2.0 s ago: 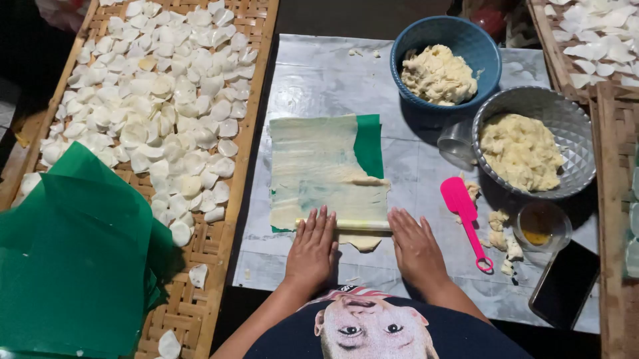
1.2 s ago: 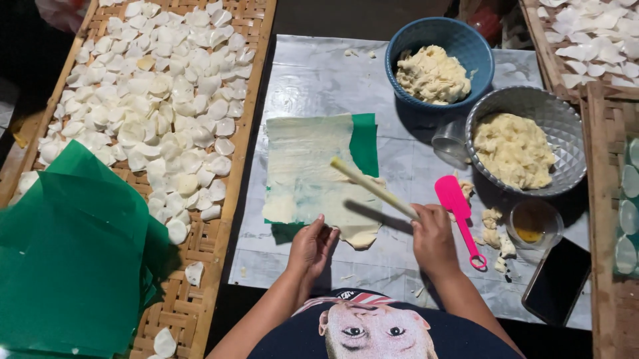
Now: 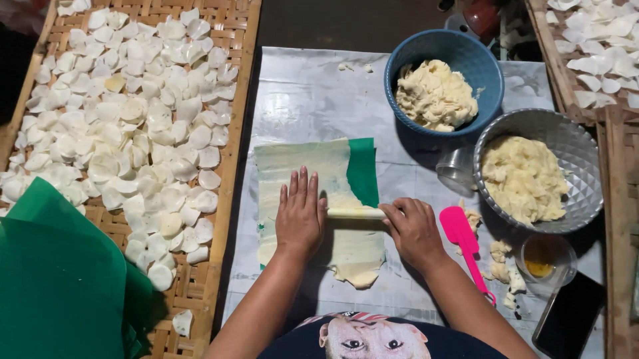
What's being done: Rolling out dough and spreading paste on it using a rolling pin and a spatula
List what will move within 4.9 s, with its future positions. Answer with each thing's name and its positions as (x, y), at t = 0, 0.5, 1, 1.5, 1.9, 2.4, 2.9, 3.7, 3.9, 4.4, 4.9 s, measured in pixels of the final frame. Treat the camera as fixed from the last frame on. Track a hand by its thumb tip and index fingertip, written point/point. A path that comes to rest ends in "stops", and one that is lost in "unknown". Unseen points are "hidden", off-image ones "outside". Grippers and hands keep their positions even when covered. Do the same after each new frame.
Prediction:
white rolling pin: (349, 213) (352, 215) (352, 193) (350, 199) (351, 215) (350, 239) (352, 252) (357, 292) (377, 304) (347, 332) (378, 333)
pink spatula: (466, 245) (466, 245) (466, 245) (466, 245) (466, 245) (466, 245) (466, 245) (466, 245) (466, 245) (464, 249) (353, 270)
left hand: (324, 199)/(316, 173) (324, 203)/(317, 175) (326, 168)/(313, 139) (325, 180)/(312, 152) (323, 179)/(306, 148) (324, 219)/(313, 188) (326, 229)/(304, 199) (319, 311)/(327, 280) (324, 325)/(329, 307) (324, 320)/(334, 294) (330, 308)/(334, 293)
right hand: (383, 220)/(380, 205) (381, 212)/(382, 188) (380, 176)/(386, 147) (379, 184)/(390, 156) (386, 180)/(397, 158) (379, 221)/(383, 190) (386, 226)/(391, 199) (384, 303)/(391, 270) (444, 281)/(453, 263) (466, 276)/(479, 251) (352, 276)/(357, 279)

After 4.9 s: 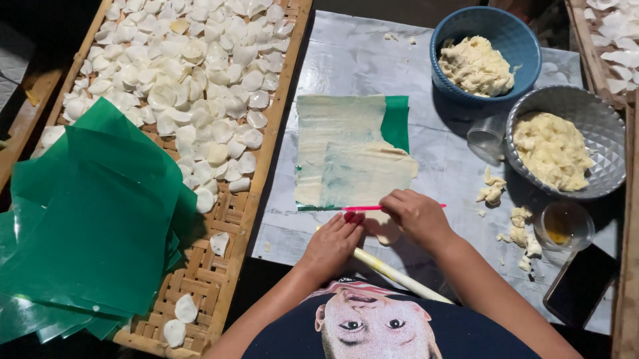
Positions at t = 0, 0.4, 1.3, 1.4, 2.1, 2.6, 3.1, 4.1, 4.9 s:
white rolling pin: (397, 276) (397, 276) (397, 276) (397, 276) (339, 232) (278, 181) (282, 164) (297, 181) (385, 170)
pink spatula: (384, 207) (381, 207) (478, 204) (480, 211) stops
green plastic sheet with flattened dough: (353, 153) (353, 153) (353, 153) (353, 153) (353, 153) (353, 153) (353, 160) (352, 181) (352, 181)
trimmed scrap of dough: (382, 229) (382, 229) (382, 229) (382, 229) (413, 191) (385, 142) (386, 163) stops
left hand: (358, 240)/(364, 225) (357, 242)/(368, 224) (353, 256)/(368, 222) (356, 248)/(368, 219) (306, 243)/(304, 212) (288, 219)/(281, 211) (293, 201)/(285, 201) (297, 227)/(277, 205) (356, 171)/(365, 161)
right hand: (385, 208)/(389, 212) (387, 207)/(390, 211) (482, 214)/(491, 187) (451, 221)/(453, 204) (433, 190)/(422, 187) (400, 152)/(397, 150) (406, 117)/(405, 116) (439, 186)/(438, 179) (416, 156)/(423, 142)

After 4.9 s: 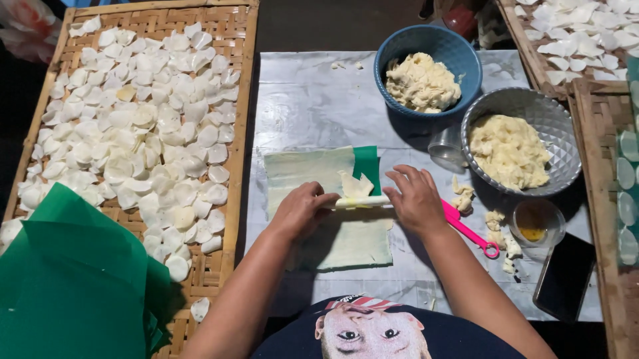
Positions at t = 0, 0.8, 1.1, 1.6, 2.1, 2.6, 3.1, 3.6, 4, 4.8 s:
white rolling pin: (357, 202) (352, 228) (353, 240) (348, 208) (353, 182) (351, 205) (348, 214) (347, 213) (344, 246) (327, 231)
left hand: (327, 212)/(335, 200) (335, 231)/(327, 202) (320, 241)/(329, 230) (333, 209)/(325, 183) (339, 153)/(328, 129) (333, 191)/(321, 164) (331, 208)/(320, 184) (327, 207)/(316, 183) (314, 250)/(320, 235) (339, 235)/(346, 223)
right hand: (382, 190)/(387, 174) (379, 221)/(387, 192) (384, 248)/(387, 234) (376, 210)/(393, 185) (379, 166)/(387, 141) (375, 196)/(390, 169) (370, 212)/(386, 184) (367, 210)/(381, 179) (375, 256)/(372, 241) (391, 236)/(376, 216)

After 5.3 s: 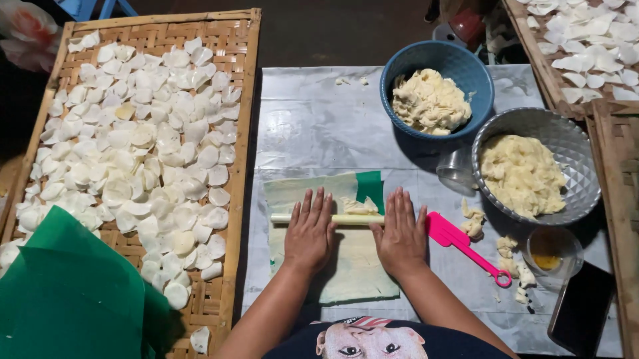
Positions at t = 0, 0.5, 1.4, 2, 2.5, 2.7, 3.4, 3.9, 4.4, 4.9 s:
white rolling pin: (334, 218) (333, 188) (333, 200) (333, 180) (333, 183) (333, 192) (328, 176) (328, 158) (347, 247) (346, 219)
left hand: (334, 222)/(329, 195) (338, 159)/(327, 133) (333, 201)/(321, 177) (330, 157)/(319, 133) (331, 163)/(318, 138) (332, 182)/(320, 157) (334, 158)/(323, 135) (329, 160)/(324, 153) (333, 254)/(334, 226) (342, 208)/(332, 183)
right hand: (372, 222)/(390, 195) (379, 171)/(377, 141) (362, 209)/(380, 181) (367, 164)/(376, 139) (363, 175)/(377, 147) (363, 192)/(376, 164) (359, 156)/(362, 138) (374, 172)/(374, 157) (373, 265)/(381, 234) (365, 209)/(379, 182)

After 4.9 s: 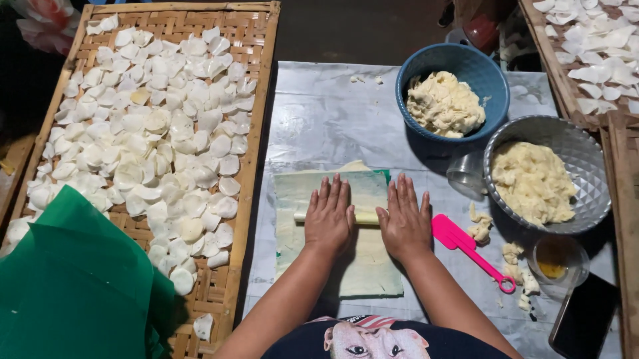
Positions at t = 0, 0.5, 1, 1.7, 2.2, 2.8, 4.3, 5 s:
white rolling pin: (357, 218) (362, 203) (365, 213) (364, 182) (361, 190) (362, 214) (361, 173) (366, 165)
left hand: (354, 207)/(345, 181) (353, 177)/(344, 149) (368, 212)/(355, 181) (362, 157)/(348, 134) (357, 199)/(356, 183) (357, 220)/(354, 195) (351, 161)/(342, 142) (347, 169)/(342, 156)
right hand: (378, 209)/(392, 182) (379, 179)/(390, 153) (387, 197)/(400, 171) (385, 154)/(393, 131) (387, 199)/(389, 186) (377, 236)/(396, 202) (381, 174)/(400, 151) (390, 183)/(394, 165)

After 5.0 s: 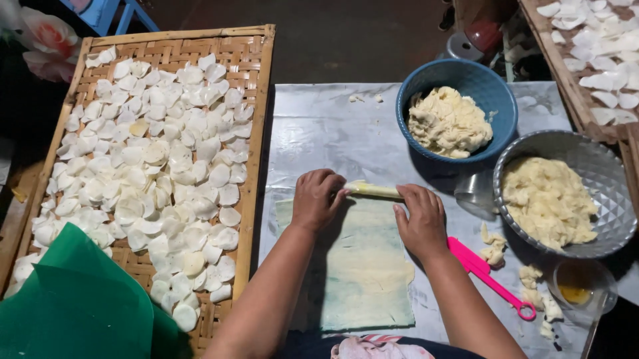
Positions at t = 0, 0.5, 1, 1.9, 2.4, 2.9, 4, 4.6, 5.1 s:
white rolling pin: (367, 189) (373, 204) (387, 298) (378, 300) (369, 304) (376, 353) (360, 258) (361, 268) (360, 276)
left hand: (348, 195)/(343, 181) (357, 206)/(350, 198) (362, 301)/(352, 271) (359, 307)/(349, 273) (346, 275)/(324, 245) outside/(341, 340) (327, 227)/(316, 211) (328, 247)/(315, 216) (328, 239)/(303, 212)
right hand: (394, 208)/(397, 188) (403, 221)/(407, 199) (405, 317)/(413, 283) (398, 314)/(405, 276) (389, 271)/(395, 240) outside/(404, 341) (393, 221)/(392, 211) (387, 243)/(389, 211) (389, 224)/(400, 199)

